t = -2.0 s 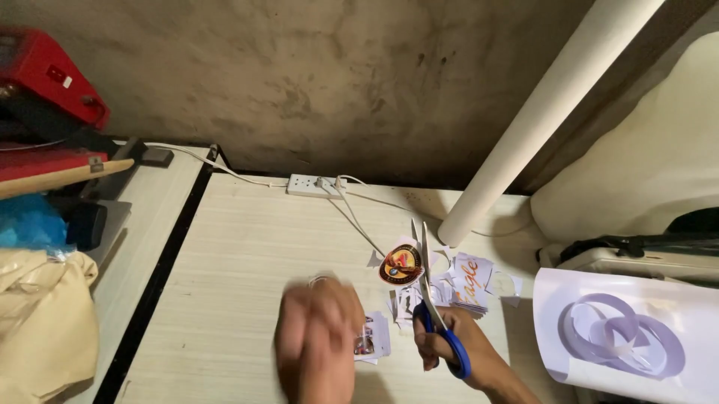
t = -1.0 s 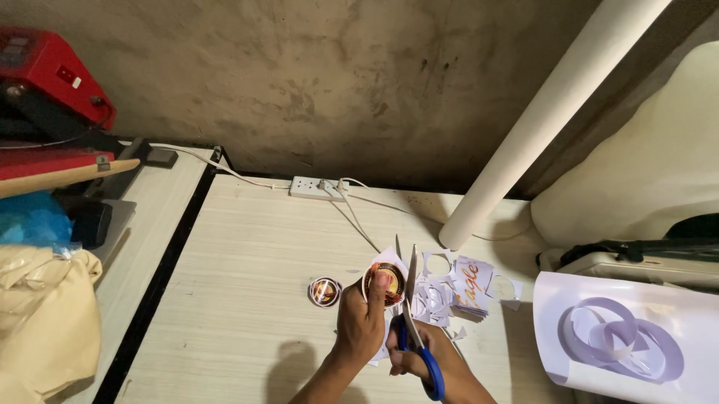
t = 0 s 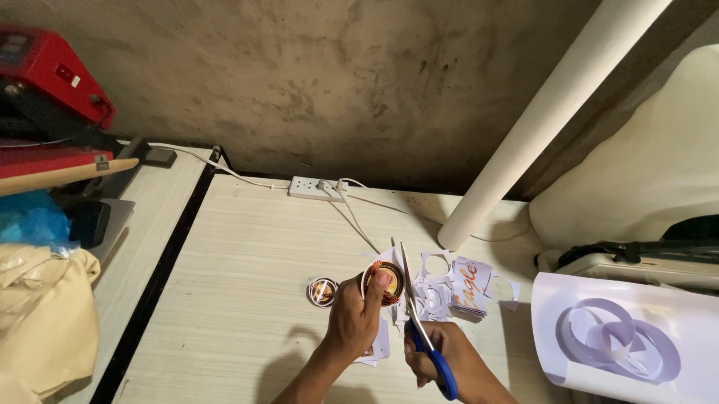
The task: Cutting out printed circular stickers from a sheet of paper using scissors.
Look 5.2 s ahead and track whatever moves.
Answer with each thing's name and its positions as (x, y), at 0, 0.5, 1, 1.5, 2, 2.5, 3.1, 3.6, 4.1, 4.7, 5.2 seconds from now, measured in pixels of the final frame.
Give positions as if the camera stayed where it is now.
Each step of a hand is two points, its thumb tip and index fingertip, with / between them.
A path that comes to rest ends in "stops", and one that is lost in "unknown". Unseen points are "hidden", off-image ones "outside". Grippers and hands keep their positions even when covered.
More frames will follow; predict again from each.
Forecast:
blue-handled scissors: (417, 322) (423, 321) (427, 320) (434, 321) (437, 319) (444, 319) (450, 321) (425, 319) (428, 323) (431, 325) (431, 332)
round yellow and black sticker: (384, 282) (390, 288) (388, 288) (389, 289) (394, 291) (394, 294) (394, 297) (392, 277) (401, 290) (403, 296) (408, 303)
left hand: (383, 273)/(382, 297) (391, 277)/(388, 302) (390, 277)/(378, 307) (391, 278)/(383, 311) (402, 282)/(371, 315) (402, 283)/(380, 316) (403, 288)/(380, 317) (388, 265)/(405, 278) (398, 280)/(387, 309) (396, 285)/(415, 303) (401, 296)/(412, 332)
right hand: (407, 358)/(411, 356) (412, 357)/(411, 349) (425, 363)/(428, 355) (442, 367)/(442, 358) (436, 360)/(442, 351) (456, 365)/(455, 355) (466, 366)/(465, 356) (415, 355)/(420, 355) (417, 359)/(416, 348) (417, 362)/(417, 353) (410, 359)/(409, 352)

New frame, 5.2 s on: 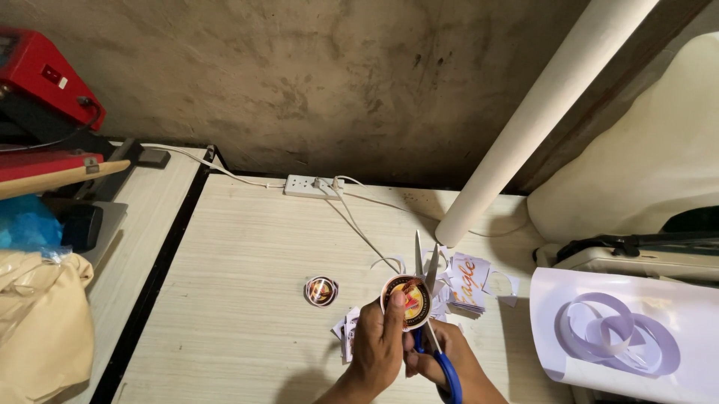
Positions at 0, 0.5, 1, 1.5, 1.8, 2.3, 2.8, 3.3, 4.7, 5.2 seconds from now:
blue-handled scissors: (430, 330) (433, 328) (444, 322) (458, 317) (468, 315) (485, 310) (458, 287) (389, 293) (399, 327) (416, 303)
round yellow and black sticker: (407, 302) (406, 296) (404, 291) (408, 288) (415, 285) (432, 274) (415, 294) (360, 316) (320, 290) (320, 290)
square NMAX printed sticker: hidden hidden hidden hidden hidden hidden hidden hidden (351, 320) (374, 316)
left hand: (399, 294)/(411, 331) (400, 288)/(415, 297) (401, 280)/(394, 306) (407, 278)/(387, 303) (414, 274)/(390, 302) (432, 263)/(419, 289) (412, 284)/(418, 287) (347, 317)/(354, 317) (345, 316)/(340, 326) (361, 307)/(376, 318)
right hand: (409, 357)/(409, 350) (418, 357)/(418, 350) (439, 362)/(444, 355) (459, 358)/(465, 352) (481, 362)/(478, 349) (493, 346)/(493, 340) (430, 300)/(432, 298) (373, 308)/(372, 305) (386, 340)/(395, 337) (390, 318)/(395, 313)

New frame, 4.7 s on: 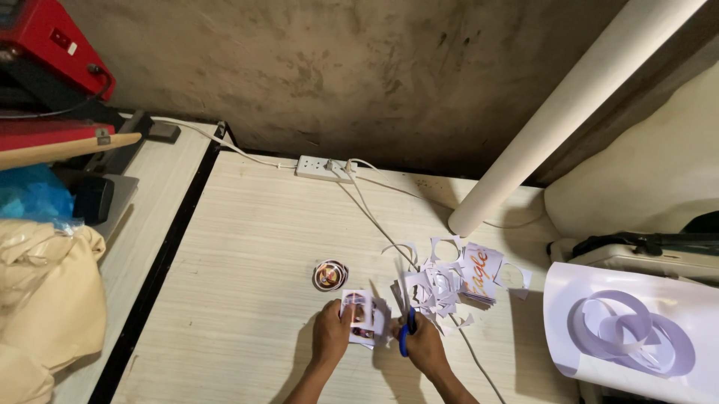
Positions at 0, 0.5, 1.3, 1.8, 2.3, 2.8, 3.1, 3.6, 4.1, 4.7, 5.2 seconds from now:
blue-handled scissors: (406, 316) (426, 294) (422, 308) (416, 310) (414, 315) (432, 302) (436, 304) (444, 294) (440, 303) (409, 338) (417, 338)
square NMAX printed sticker: (357, 307) (383, 305) (388, 316) (385, 319) (379, 316) (384, 311) (388, 311) (387, 308) (387, 306) (372, 288) (385, 301)
left hand: (351, 304)/(346, 313) (371, 296)/(384, 307) (357, 316)/(337, 306) (356, 310)/(349, 315) (364, 321)/(364, 318) (364, 310)/(378, 312) (364, 305)/(378, 310) (368, 313)/(382, 318) (372, 302)/(383, 305) (382, 292)/(388, 293) (403, 299)/(405, 306)
right hand: (392, 329)/(401, 327) (400, 308)/(405, 303) (401, 317)/(406, 319) (397, 319)/(404, 323) (394, 321)/(398, 320) (404, 314)/(407, 308) (411, 312)/(406, 305) (414, 306)/(418, 299) (404, 318)/(412, 321) (395, 371)/(396, 366) (401, 385)/(403, 372)

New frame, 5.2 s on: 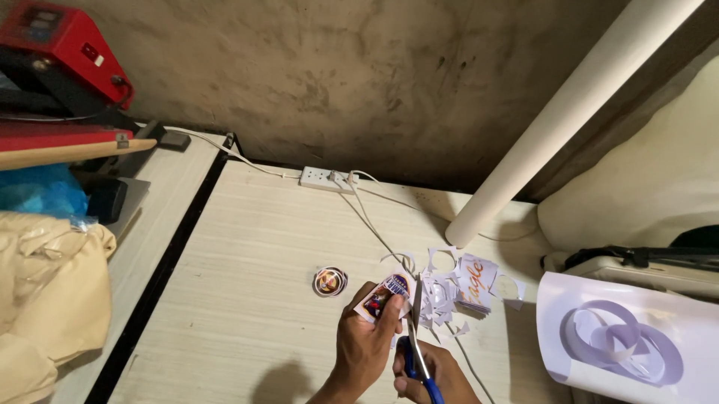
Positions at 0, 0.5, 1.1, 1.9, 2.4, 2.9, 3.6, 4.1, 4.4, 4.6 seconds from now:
blue-handled scissors: (413, 340) (418, 343) (421, 334) (426, 327) (428, 331) (425, 333) (428, 335) (426, 334) (427, 328) (428, 327)
square NMAX printed sticker: (383, 300) (388, 301) (389, 288) (390, 280) (390, 282) (392, 296) (391, 295) (393, 291) (398, 289) (398, 288)
left hand: (400, 298)/(403, 306) (403, 301)/(406, 303) (405, 289)/(405, 297) (405, 282)/(409, 284) (406, 288)/(413, 292) (407, 297)/(412, 299) (408, 296)/(413, 298) (392, 282)/(404, 294) (399, 282)/(405, 300) (400, 280)/(410, 296)
right hand: (397, 384)/(399, 372) (399, 383)/(396, 363) (405, 367)/(404, 361) (416, 363)/(420, 359) (418, 370)/(421, 365) (412, 375)/(413, 368) (419, 373)/(424, 375) (414, 371)/(418, 374) (409, 359)/(409, 350) (412, 359)/(414, 357)

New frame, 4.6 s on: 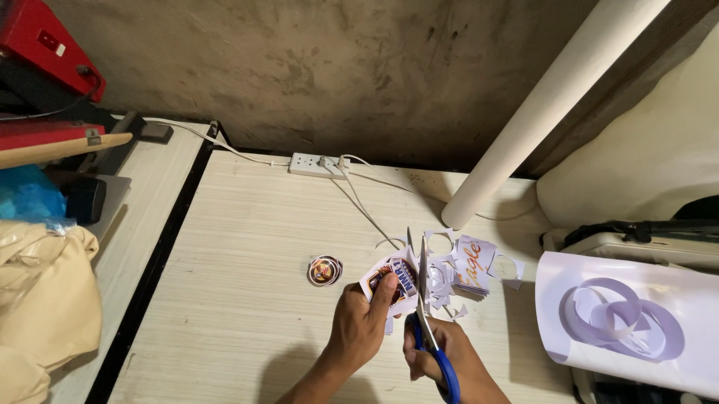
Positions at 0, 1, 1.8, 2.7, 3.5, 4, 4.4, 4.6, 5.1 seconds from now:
left hand: (393, 276)/(404, 291) (393, 281)/(403, 297) (394, 279)/(398, 303) (386, 287)/(392, 302) (391, 282)/(399, 296) (393, 286)/(400, 291) (392, 285)/(399, 288) (393, 284)/(400, 288) (399, 289)/(403, 301)
right hand: (409, 356)/(411, 353) (418, 361)/(420, 356) (434, 365)/(439, 363) (417, 350)/(423, 352) (397, 354)/(395, 345) (401, 355)/(396, 340) (407, 359)/(408, 351) (413, 363)/(415, 355) (420, 367)/(420, 360)

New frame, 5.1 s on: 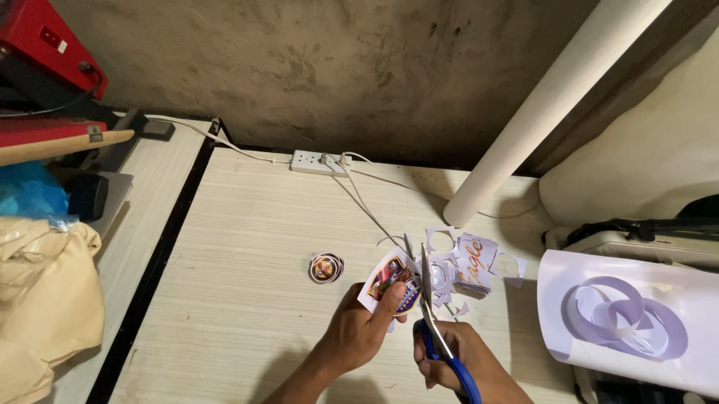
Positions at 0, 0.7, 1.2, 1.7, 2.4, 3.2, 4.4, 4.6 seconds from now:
blue-handled scissors: (431, 324) (432, 327) (435, 327) (443, 329) (461, 335) (418, 337) (432, 329) (436, 333)
square NMAX printed sticker: (391, 283) (398, 288) (398, 287) (398, 291) (399, 298) (394, 275) (408, 271) (412, 273)
left hand: (401, 287)/(404, 300) (404, 296)/(406, 295) (405, 295)/(408, 291) (406, 294)/(410, 306) (412, 299)/(404, 317) (398, 294)/(412, 305) (401, 281)/(401, 316) (404, 283)/(398, 319)
right hand: (422, 366)/(422, 359) (420, 365)/(416, 356) (423, 366)/(428, 364) (445, 373)/(454, 370) (474, 386)/(479, 377) (402, 372)/(403, 372) (426, 374)/(429, 366) (435, 375)/(437, 369)

